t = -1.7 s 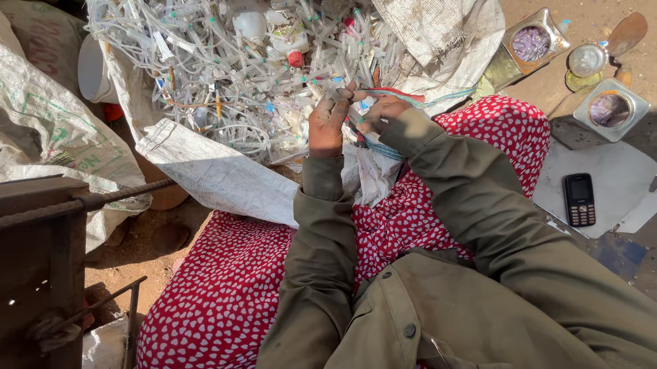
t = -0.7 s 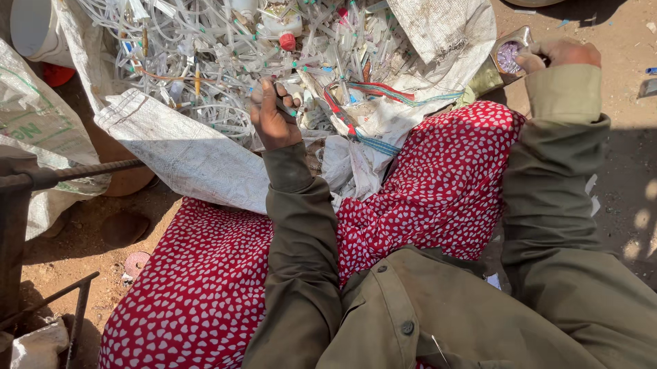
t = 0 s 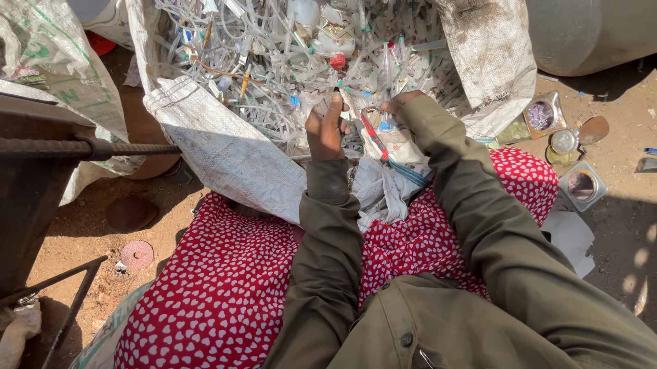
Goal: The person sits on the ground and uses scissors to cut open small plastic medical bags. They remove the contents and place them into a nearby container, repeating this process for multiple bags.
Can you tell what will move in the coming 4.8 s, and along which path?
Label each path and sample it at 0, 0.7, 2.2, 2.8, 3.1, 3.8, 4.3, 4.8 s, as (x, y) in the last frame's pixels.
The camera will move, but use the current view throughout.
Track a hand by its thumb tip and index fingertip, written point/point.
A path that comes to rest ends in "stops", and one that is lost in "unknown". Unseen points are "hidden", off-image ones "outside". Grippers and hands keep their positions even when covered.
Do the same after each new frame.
bunch of clear plastic tubes with green tips: (340, 113) (394, 125) (394, 137) (381, 130) (396, 140) (398, 145) (401, 129) outside
left hand: (334, 101)/(342, 104) (400, 121)/(400, 122) (391, 119)/(399, 127) (375, 114)/(385, 123) (401, 128)/(404, 139) (403, 125)/(413, 120) (375, 111)/(413, 110) (393, 107)/(410, 101)
right hand: (386, 108)/(391, 117) (423, 124)/(418, 127) (424, 154)/(412, 154) (409, 140)/(413, 131) (410, 122)/(401, 122) (633, 169)/(626, 179) (407, 151)/(409, 128) outside

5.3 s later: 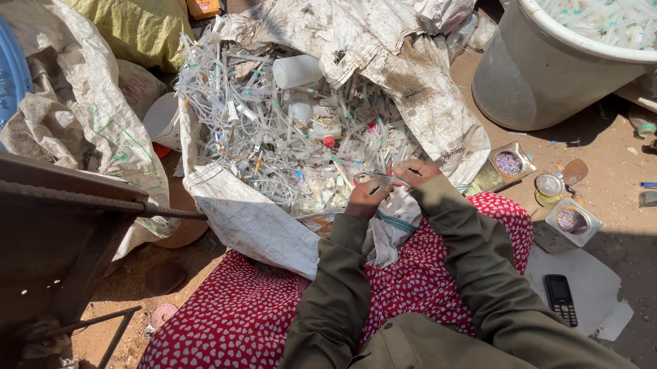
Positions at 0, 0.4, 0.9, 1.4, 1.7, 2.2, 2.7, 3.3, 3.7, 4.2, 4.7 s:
bunch of clear plastic tubes with green tips: hidden hidden hidden hidden hidden hidden hidden (342, 165) (370, 177) (364, 171) (362, 173)
clear plastic tube with green tip: hidden hidden hidden hidden hidden hidden hidden (352, 136) (386, 155) (406, 151) (394, 156)
left hand: (387, 187)/(390, 189) (391, 185)/(394, 193) (359, 167)/(367, 169) (384, 178)/(386, 189) (398, 187)/(404, 196) (349, 172)/(370, 177) (281, 178)/(304, 176) (350, 164)/(351, 162) (376, 178)/(381, 185) (378, 173)/(378, 177) (374, 173)/(378, 175)
right hand: (398, 173)/(393, 175) (406, 168)/(403, 164) (619, 201)/(624, 205) (557, 160)/(535, 150) (428, 147)/(396, 146) (365, 178)/(366, 173) (340, 166)/(334, 154) (347, 154)/(353, 153) (377, 162)/(371, 168) (388, 155)/(381, 158) (376, 162)/(368, 167)

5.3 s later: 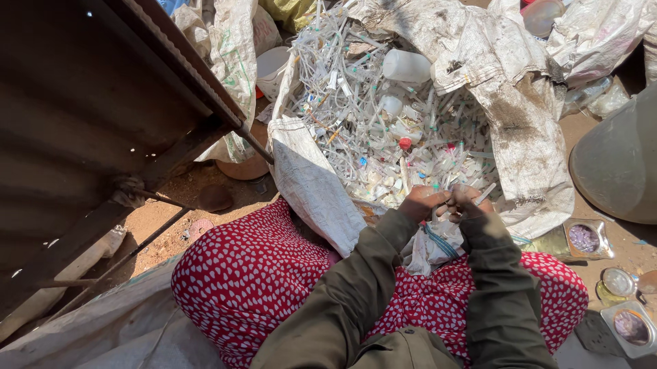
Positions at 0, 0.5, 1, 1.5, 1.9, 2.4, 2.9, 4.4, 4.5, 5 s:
bunch of clear plastic tubes with green tips: (435, 199) (419, 198) (424, 200) (439, 209) (440, 201) hidden hidden hidden hidden hidden
clear plastic tube with green tip: (483, 195) outside outside outside (460, 187) (463, 198) (467, 209) (451, 209) stops
left hand: (447, 194)/(448, 203) (422, 182)/(436, 196) (416, 173)/(438, 185) (436, 182)/(453, 196) (420, 177)/(454, 187) (430, 180)/(464, 188) (452, 195)/(469, 203) (459, 216)/(459, 224) (457, 216)/(459, 224) (465, 219)/(464, 226)
right hand: (462, 196)/(453, 195) outside outside outside/(651, 302) (443, 213)/(450, 200) (640, 151)/outside (493, 196)/(468, 193) (474, 207)/(470, 205) (479, 205)/(474, 204) (483, 218)/(479, 221)

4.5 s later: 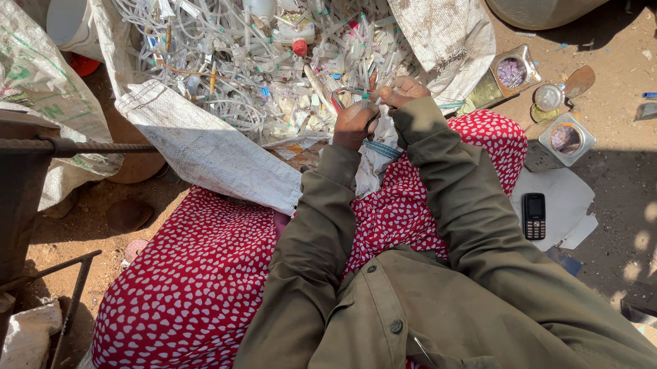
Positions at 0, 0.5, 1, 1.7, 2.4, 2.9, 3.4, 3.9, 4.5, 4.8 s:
clear plastic tube with green tip: (365, 103) (367, 104) (364, 92) (299, 109) hidden hidden hidden hidden hidden hidden
bunch of clear plastic tubes with green tips: hidden hidden hidden hidden (323, 91) (342, 102) (348, 104) stops
left hand: (373, 107)/(379, 114) (380, 108)/(383, 116) (364, 89)/(375, 95) (279, 91)/(298, 91) (312, 81)/(332, 84) (349, 107)/(361, 107) (359, 108)/(366, 114) (360, 106)/(368, 114) (362, 102)/(368, 105) (366, 105)/(368, 108)
right hand: (389, 86)/(385, 86) (397, 99)/(395, 104) (619, 104)/(613, 114) (362, 69)/(369, 70) (340, 63)/(338, 54) (378, 80)/(364, 66) (373, 75)/(369, 85) (389, 73)/(373, 67) (386, 72)/(374, 82) (383, 77)/(371, 82)

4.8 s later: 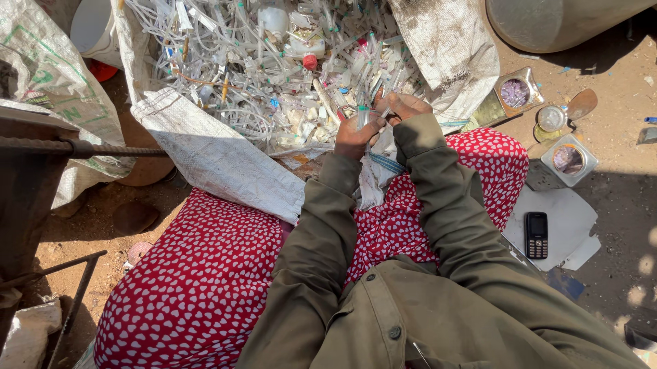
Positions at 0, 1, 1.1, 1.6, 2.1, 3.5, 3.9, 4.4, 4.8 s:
bunch of clear plastic tubes with green tips: (362, 118) (357, 131) (352, 121) (362, 107) hidden hidden hidden hidden hidden
left hand: (379, 122)/(381, 125) (350, 101)/(362, 112) (342, 101)/(362, 105) (333, 100)/(369, 92) (286, 96)/(311, 83) (343, 95)/(358, 95) (370, 113)/(375, 114) (373, 119)/(382, 126) (353, 100)/(365, 105)
right hand: (398, 96)/(385, 100) (607, 128)/(617, 127) (587, 112)/(584, 113) (372, 124)/(374, 98) unknown

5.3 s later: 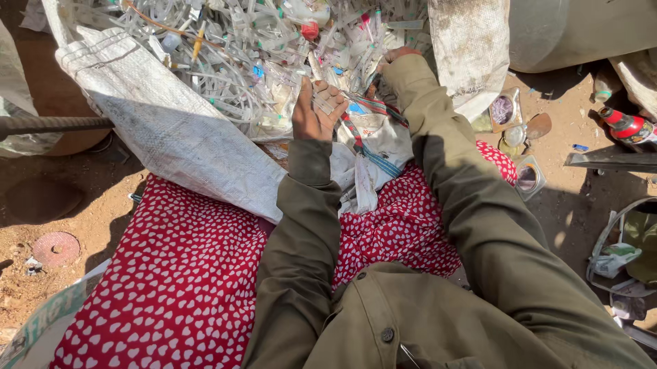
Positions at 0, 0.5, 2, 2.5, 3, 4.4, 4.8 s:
handful of clear plastic pieces: (322, 103) (324, 102) (304, 113) (302, 105) (304, 93) hidden hidden
left hand: (301, 86)/(320, 89) (310, 79)/(322, 83) (291, 84)/(303, 80) (283, 83)/(294, 83) (282, 67)/(299, 65) outside (416, 71)/(413, 63)
right hand: (380, 66)/(387, 62) (353, 79)/(360, 80) (520, 183)/(525, 185) (424, 83)/(427, 79) (356, 66)/(356, 62) (386, 120)/(385, 113) (409, 123)/(401, 119)

